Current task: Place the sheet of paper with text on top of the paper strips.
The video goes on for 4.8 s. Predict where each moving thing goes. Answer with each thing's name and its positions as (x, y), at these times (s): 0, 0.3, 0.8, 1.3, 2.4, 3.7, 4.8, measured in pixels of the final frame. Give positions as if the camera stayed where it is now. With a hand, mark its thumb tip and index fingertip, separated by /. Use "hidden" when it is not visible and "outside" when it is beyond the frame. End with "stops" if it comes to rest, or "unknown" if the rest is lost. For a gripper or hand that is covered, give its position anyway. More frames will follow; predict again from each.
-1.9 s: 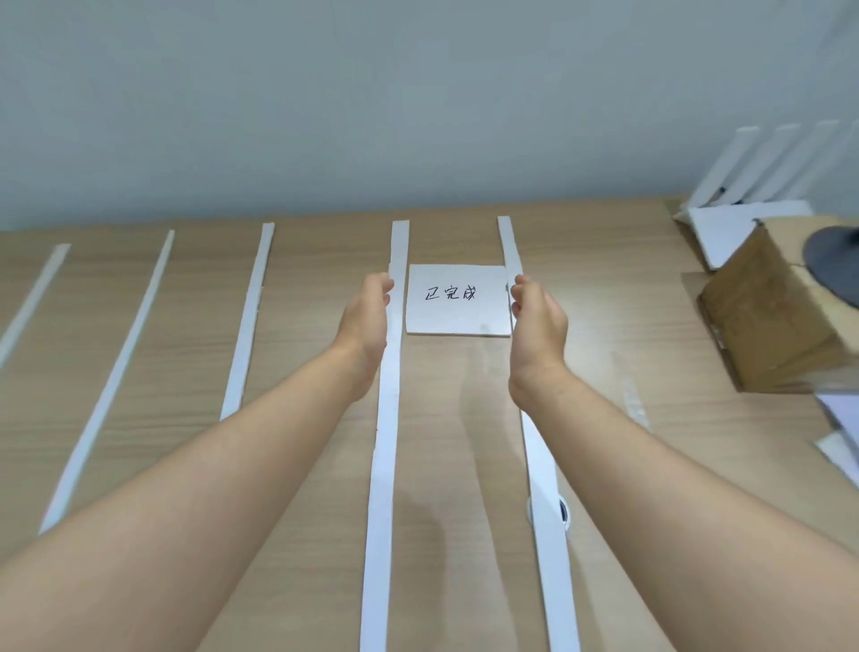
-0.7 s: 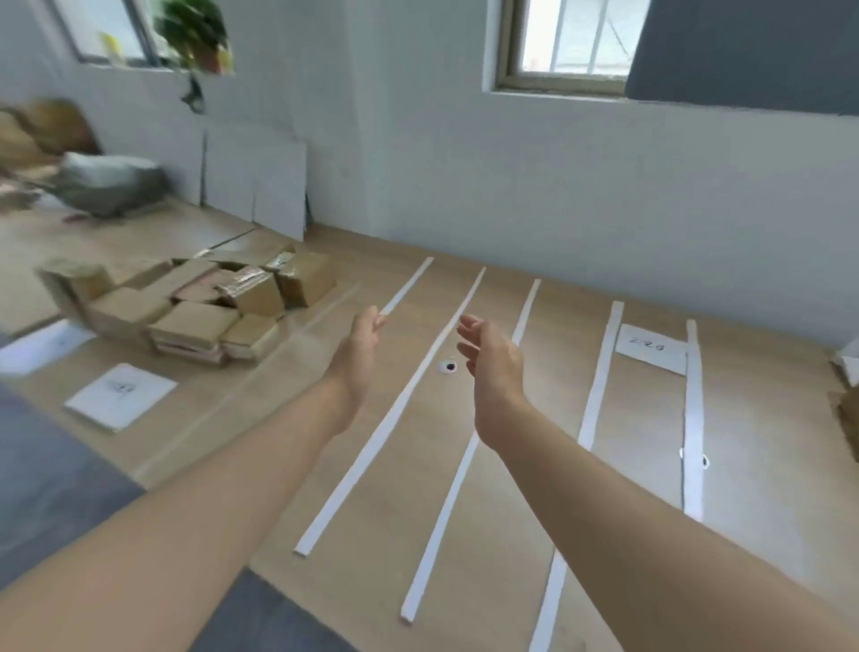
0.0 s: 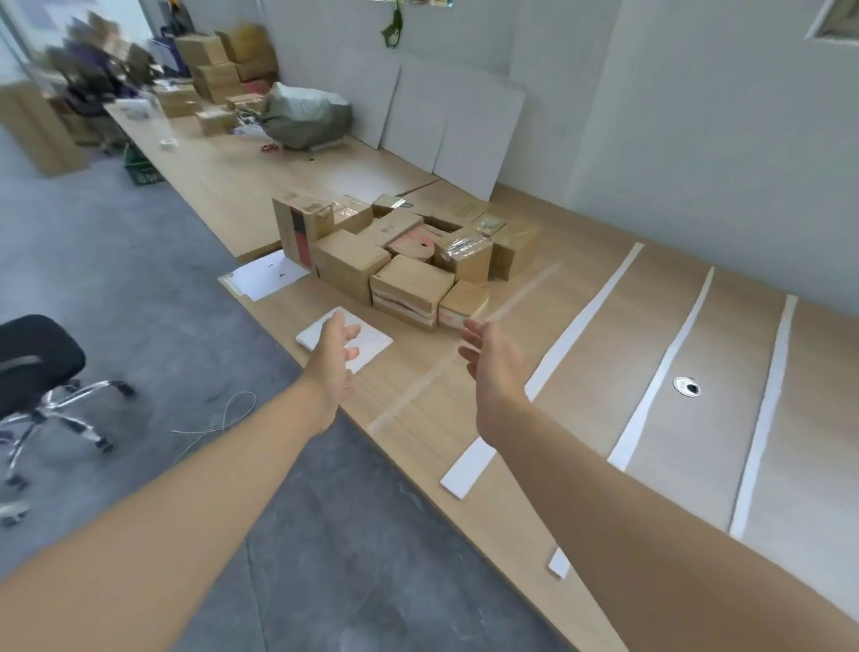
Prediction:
white card reading 处理中: (346, 337) (346, 337) (346, 337) (346, 337) (414, 216) outside (857, 363)
left hand: (341, 311)/(362, 323) (307, 305)/(325, 318) (301, 299)/(317, 311) (312, 298)/(322, 316) (356, 168)/(372, 187) (838, 277)/(849, 295) (833, 332)/(835, 346)
right hand: (480, 333)/(456, 327) (400, 320)/(388, 315) (364, 339)/(369, 336) (345, 333)/(356, 340) (426, 227)/(443, 221) outside outside

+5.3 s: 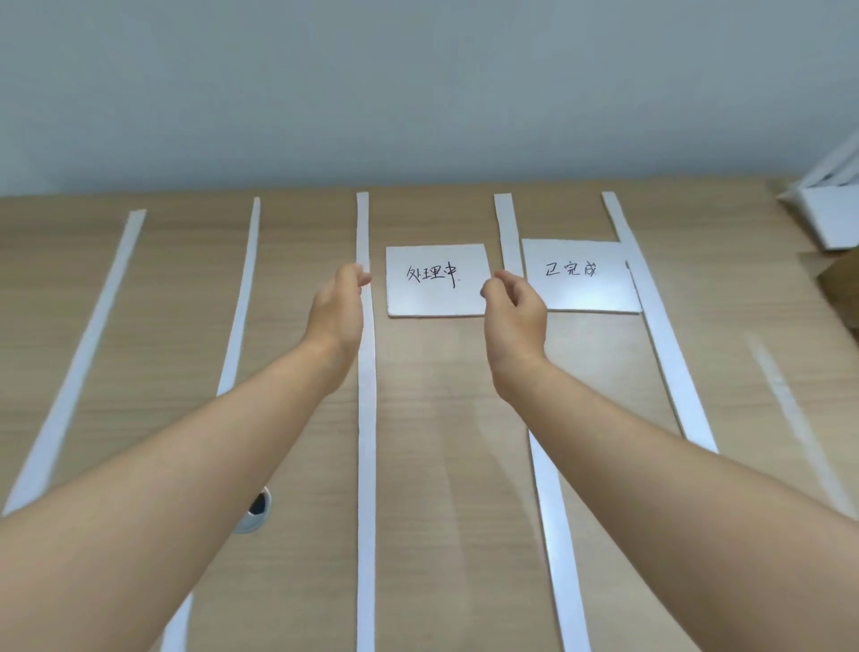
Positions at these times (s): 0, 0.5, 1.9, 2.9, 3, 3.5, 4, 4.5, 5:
left hand: (359, 268)/(379, 276) outside/(62, 319) unknown
right hand: (486, 289)/(489, 273) (252, 357)/(223, 297) unknown

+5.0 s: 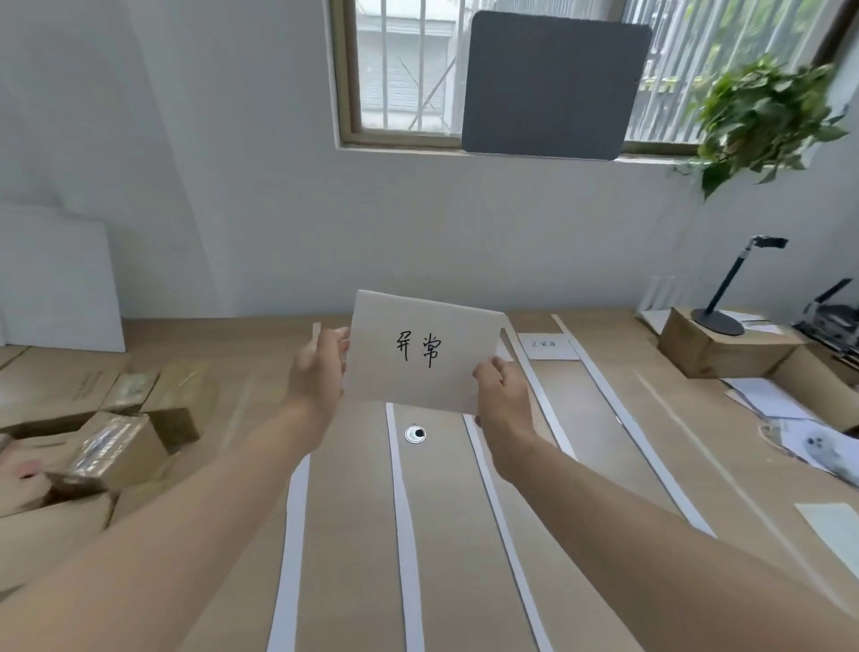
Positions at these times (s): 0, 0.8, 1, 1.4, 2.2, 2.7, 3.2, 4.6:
left hand: (334, 339)/(369, 336) (383, 338)/(392, 338) (390, 335)/(398, 337) (388, 334)/(396, 338) (320, 331)/(324, 337) (40, 517)/(74, 508) outside outside
right hand: (479, 370)/(468, 364) (458, 350)/(461, 349) (450, 342)/(452, 344) (449, 343)/(452, 343) (403, 327)/(392, 334) (258, 441)/(241, 448) (70, 533)/(54, 540) outside

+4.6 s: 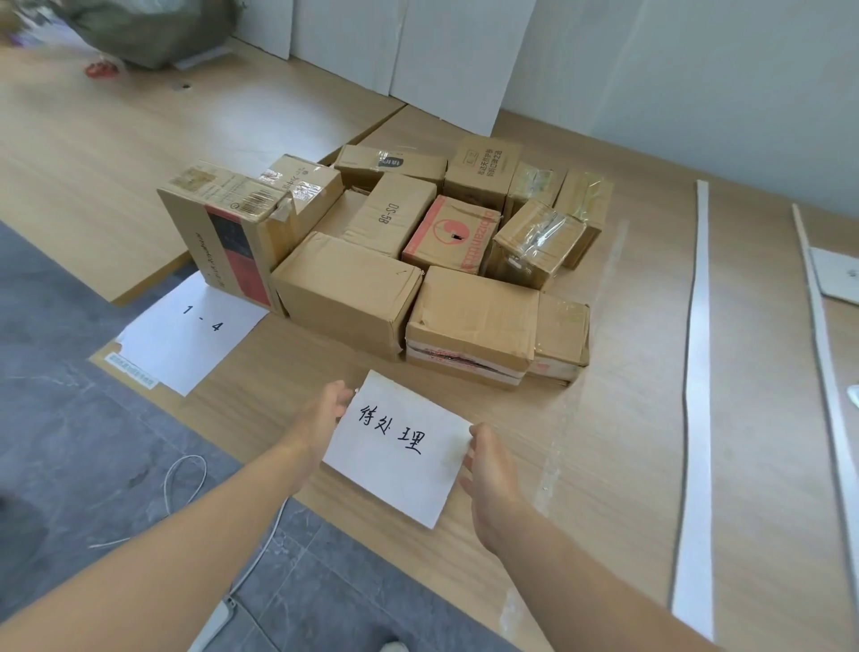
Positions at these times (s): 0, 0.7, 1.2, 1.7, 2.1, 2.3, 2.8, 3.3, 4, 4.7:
white card reading 待处理: (399, 446) (615, 375) outside outside outside outside (815, 274) (779, 268) (765, 254) (759, 259)
left hand: (339, 383)/(360, 395) (501, 270)/(525, 298) outside outside (848, 195)/(848, 225) (824, 195)/(826, 222) (777, 210)/(781, 232) (762, 219)/(769, 233) (771, 205)/(765, 218) outside
right hand: (471, 436)/(454, 439) (755, 370)/(710, 364) outside outside outside outside outside outside/(850, 262) (849, 246)/(838, 237) outside

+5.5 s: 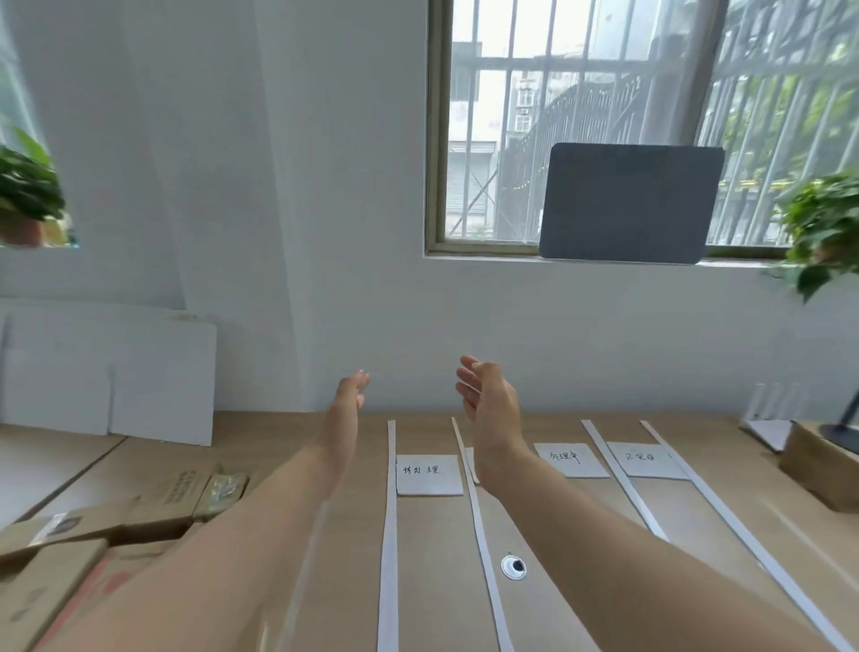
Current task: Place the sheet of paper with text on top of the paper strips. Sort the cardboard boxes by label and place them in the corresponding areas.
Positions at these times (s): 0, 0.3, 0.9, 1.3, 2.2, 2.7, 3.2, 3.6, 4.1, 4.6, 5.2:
cardboard box with red-printed white tape and 处理中 label: outside outside outside outside outside outside outside (82, 548) (108, 473) (202, 462) (182, 441)
left hand: (365, 373)/(375, 366) (321, 410)/(334, 400) outside/(40, 613) outside outside outside outside outside outside outside outside
right hand: (476, 369)/(455, 357) (470, 401)/(445, 393) (260, 577)/(234, 568) (106, 651)/(91, 644) (156, 622)/(151, 620) (174, 640)/outside (144, 596)/(121, 617) (59, 542)/(48, 557) (45, 481)/(59, 502) (219, 478)/(207, 492) (210, 484)/(170, 501)

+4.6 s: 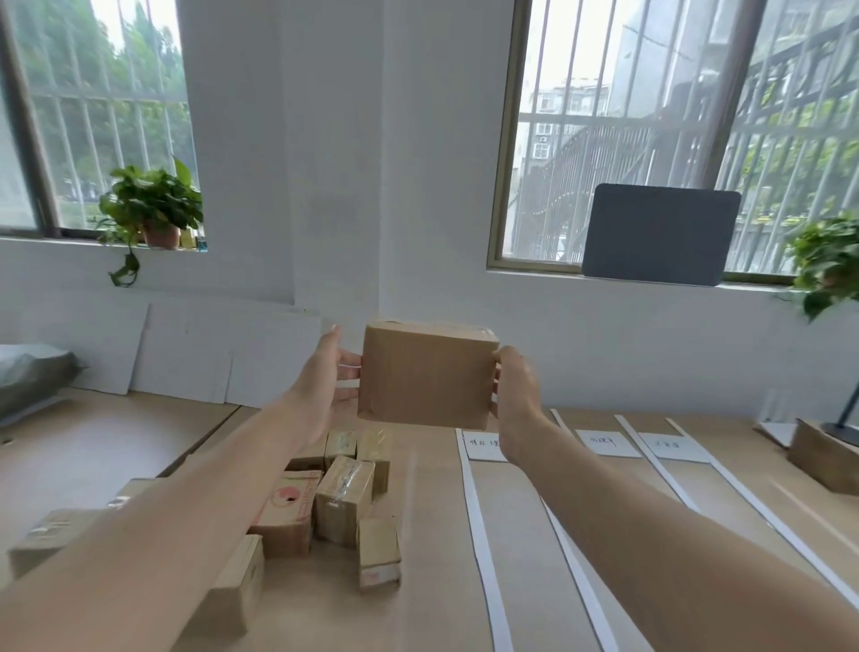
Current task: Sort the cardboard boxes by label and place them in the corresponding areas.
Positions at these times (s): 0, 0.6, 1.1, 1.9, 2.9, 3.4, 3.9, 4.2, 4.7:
cardboard box with red-printed white tape and 处理中 label: (428, 375) (422, 361) (415, 376) (410, 402) (416, 397) (452, 427) (569, 473) (661, 487) (677, 479)
left hand: (339, 330)/(369, 367) (341, 329)/(375, 350) (328, 349)/(348, 381) (324, 374)/(345, 413) (367, 376)/(401, 385) (401, 395)/(426, 395) (535, 442)/(558, 448) (633, 460)/(647, 472) (659, 447)/(675, 457)
right hand: (496, 357)/(487, 365) (494, 359)/(479, 364) (486, 366)/(468, 377) (480, 409)/(476, 420) (471, 430)/(472, 441) (479, 449)/(480, 422) (617, 502)/(605, 468) (736, 515)/(715, 485) (740, 490)/(724, 468)

